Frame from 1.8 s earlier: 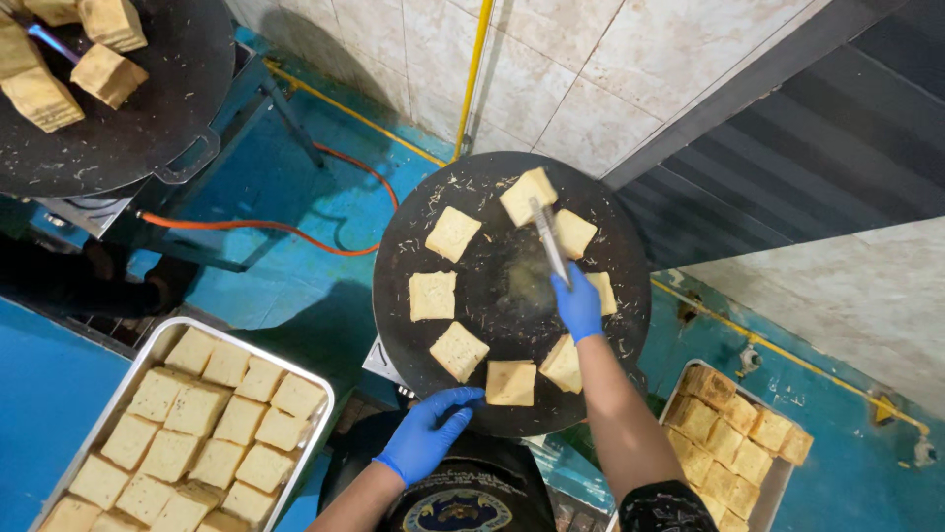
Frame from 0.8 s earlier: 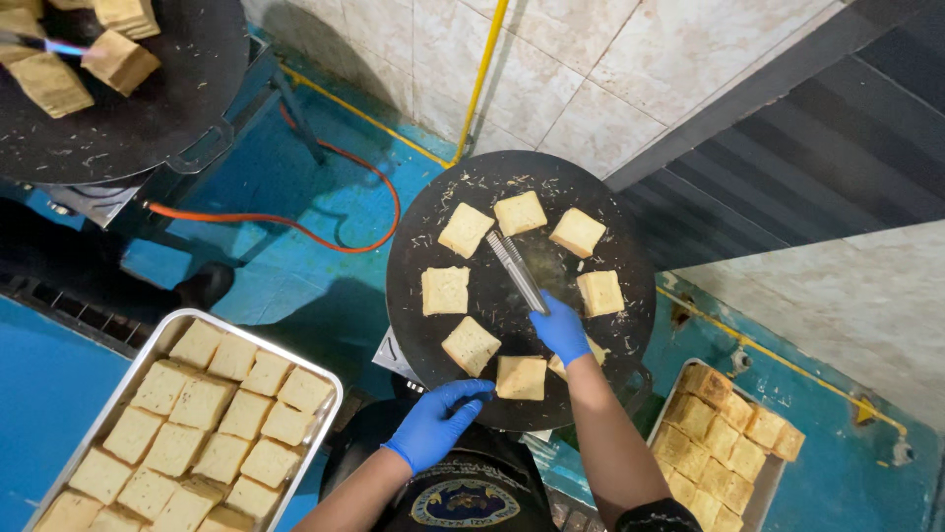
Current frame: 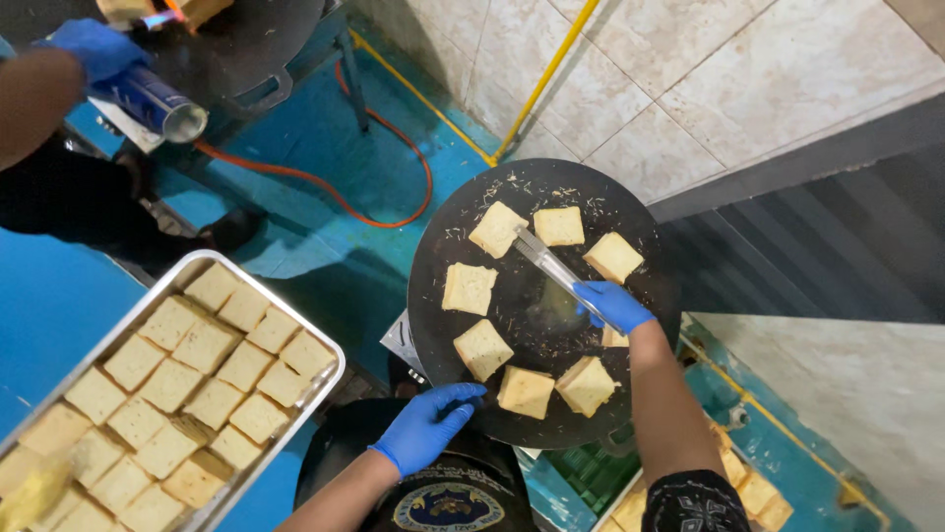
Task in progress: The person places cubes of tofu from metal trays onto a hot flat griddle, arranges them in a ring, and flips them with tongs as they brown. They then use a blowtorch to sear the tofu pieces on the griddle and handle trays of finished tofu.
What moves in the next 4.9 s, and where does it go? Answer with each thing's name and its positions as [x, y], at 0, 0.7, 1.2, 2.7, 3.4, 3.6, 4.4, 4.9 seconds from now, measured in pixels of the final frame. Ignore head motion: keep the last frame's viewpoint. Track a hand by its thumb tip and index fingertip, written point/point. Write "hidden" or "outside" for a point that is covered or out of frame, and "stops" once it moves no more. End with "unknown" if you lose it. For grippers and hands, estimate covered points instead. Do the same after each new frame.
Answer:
metal tongs: [555, 270] [556, 264] [539, 273] [515, 289] [568, 345] [550, 366] [491, 414] [493, 416]
left hand: [471, 411]/[482, 392] [490, 415]/[501, 398] [501, 422]/[512, 405] [455, 285]/[456, 258] [461, 286]/[450, 261] [456, 299]/[449, 286] [471, 353]/[450, 337] [454, 363]/[449, 331]
right hand: [568, 285]/[562, 292] [595, 289]/[587, 255] [581, 318]/[571, 277] [562, 315]/[551, 285] [582, 392]/[591, 363] [563, 416]/[561, 402] [497, 459]/[498, 451] [500, 467]/[497, 459]

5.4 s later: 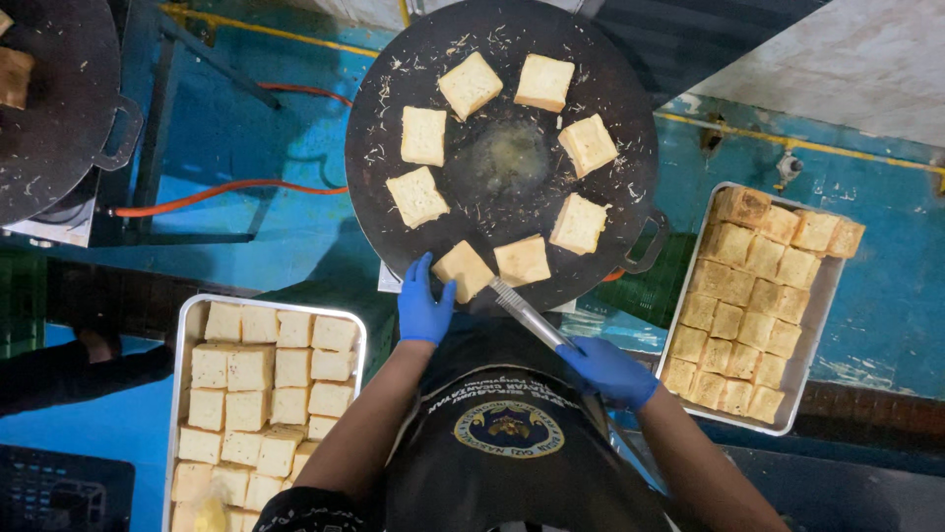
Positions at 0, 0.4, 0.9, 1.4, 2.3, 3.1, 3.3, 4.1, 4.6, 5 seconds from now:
metal tongs: [529, 316] [507, 289] [490, 314] [656, 400] hidden hidden hidden [712, 365] stops
gas canister blowtorch with yellow head: hidden hidden hidden outside outside outside outside [694, 472] [686, 478] [675, 465]
pale tofu cube: [462, 272] [456, 246] [459, 247] [493, 289] stops
left hand: [454, 284]/[428, 254] [444, 253]/[433, 234] [438, 265]/[434, 242] [513, 359]/[520, 353] [518, 410]/[522, 399] outside outside [704, 500]/[753, 463] [717, 530]/[747, 477] [716, 526]/[731, 468]
right hand: [558, 350]/[559, 359] [525, 326]/[523, 316] [510, 357]/[515, 336] [640, 412]/[660, 418] [671, 498]/[684, 478] outside outside [747, 506]/[738, 502] [739, 529]/[719, 527] [721, 505]/[702, 513]

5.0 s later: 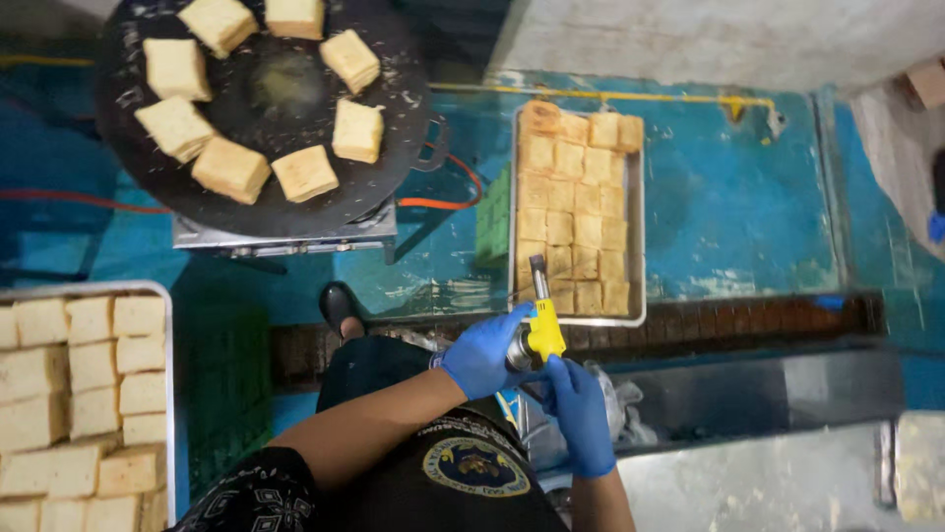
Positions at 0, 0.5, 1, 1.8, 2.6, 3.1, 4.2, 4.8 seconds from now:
gas canister blowtorch with yellow head: [517, 347] [499, 328] [490, 320] [447, 251] [387, 253] [373, 273] [385, 274] [371, 287]
left hand: [539, 370]/[528, 302] [509, 353]/[509, 294] [498, 344]/[495, 271] [396, 254]/[348, 153] [290, 275]/[293, 267] [268, 290]/[268, 284] stops
right hand: [554, 362]/[544, 379] [529, 343]/[537, 349] [521, 337]/[531, 337] [414, 308]/[439, 280] [336, 274]/[373, 225] [319, 290]/[359, 239] [327, 292]/[381, 245] [319, 309]/[380, 255]

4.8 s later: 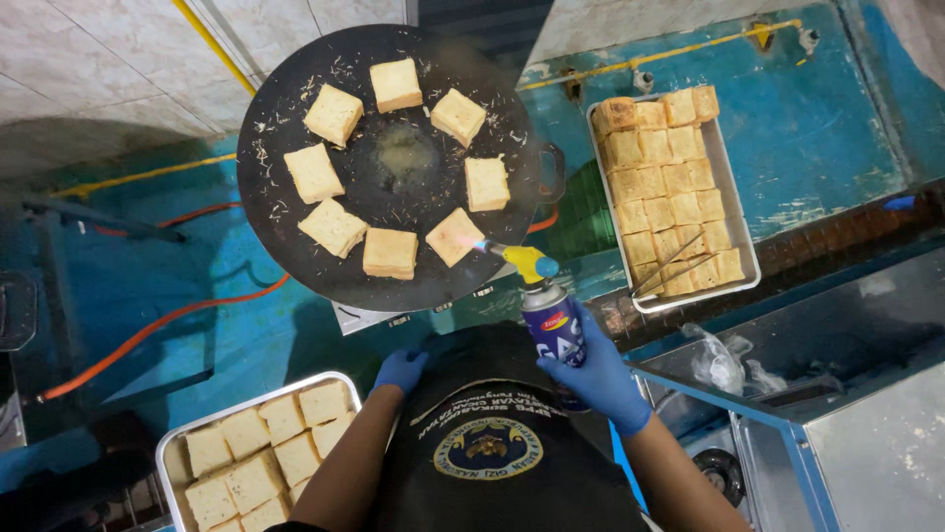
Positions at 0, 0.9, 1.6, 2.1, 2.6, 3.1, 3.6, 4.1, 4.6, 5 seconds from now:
gas canister blowtorch with yellow head: [552, 325] [569, 329] [560, 332] [548, 294] [538, 299] [576, 216] [593, 231] [600, 205] [606, 211] [613, 223]
left hand: [432, 347]/[423, 344] [418, 358]/[408, 353] [410, 364]/[402, 353] [406, 359]/[395, 353] [411, 361]/[397, 354] [419, 363]/[411, 366] [434, 346]/[424, 350] [432, 349]/[421, 351] [438, 341]/[424, 342] [437, 344]/[426, 345]
right hand: [542, 363]/[573, 298] [556, 361]/[584, 304] [551, 363]/[573, 308] [538, 325]/[563, 268] [533, 332]/[548, 271] [570, 247]/[582, 185] [598, 262]/[592, 203] [602, 235]/[600, 176] [610, 241]/[604, 184] [618, 255]/[610, 200]

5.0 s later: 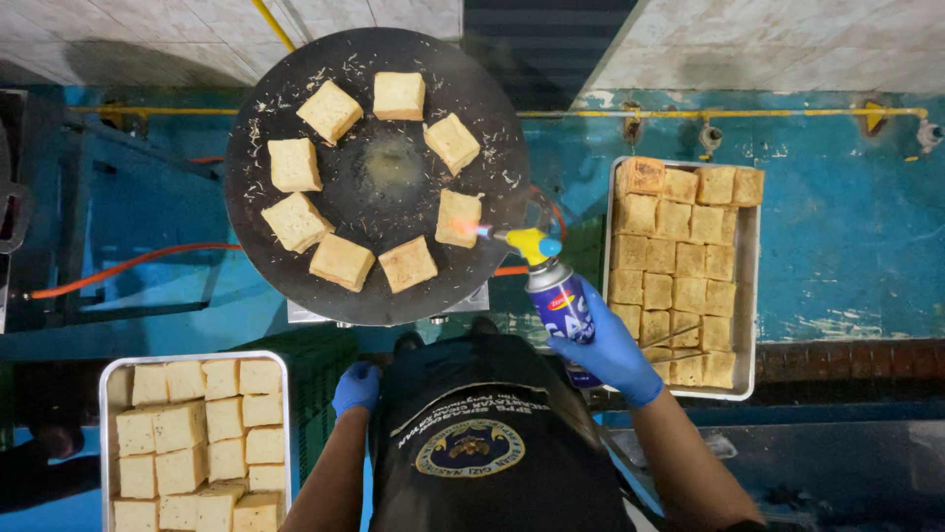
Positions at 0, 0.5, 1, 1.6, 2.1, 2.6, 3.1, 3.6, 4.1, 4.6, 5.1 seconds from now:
gas canister blowtorch with yellow head: [561, 307] [574, 288] [560, 326] [579, 283] [554, 230] [528, 192] [545, 202] [545, 192] [555, 191] [561, 191] [560, 172]
left hand: [378, 359]/[371, 355] [380, 358]/[370, 355] [380, 362]/[369, 358] [375, 364]/[366, 360] [370, 380]/[357, 377] [367, 386]/[353, 383] [363, 379]/[347, 376] [371, 377]/[356, 374] [372, 376]/[354, 373] [376, 371]/[360, 366] [374, 375]/[358, 373]
right hand: [551, 343]/[570, 280] [560, 319]/[584, 259] [552, 354]/[573, 301] [568, 311]/[585, 258] [543, 254]/[555, 206] [520, 217]/[531, 165] [535, 229]/[547, 174] [534, 219]/[549, 165] [546, 218]/[560, 162] [551, 220]/[565, 167] [548, 198]/[564, 146]

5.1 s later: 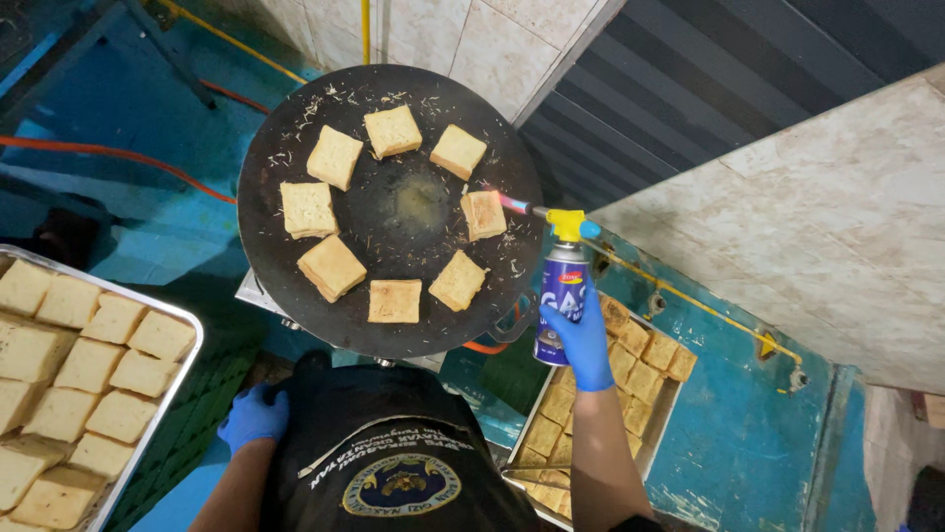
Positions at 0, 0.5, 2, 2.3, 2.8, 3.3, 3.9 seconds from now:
gas canister blowtorch with yellow head: [563, 291] [564, 317] [475, 243] [490, 257] [456, 243] [487, 248] [466, 235]
left hand: [287, 389]/[269, 379] [295, 386]/[277, 372] [250, 337]/[240, 333] [235, 318]/[233, 315] [226, 310]/[224, 304] [214, 310]/[213, 305] [213, 308]/[213, 302]
right hand: [545, 308]/[574, 271] [547, 334]/[576, 297] [448, 259]/[491, 224] [463, 270]/[512, 244] [429, 256]/[485, 230] [459, 256]/[515, 236] [437, 245]/[491, 222]

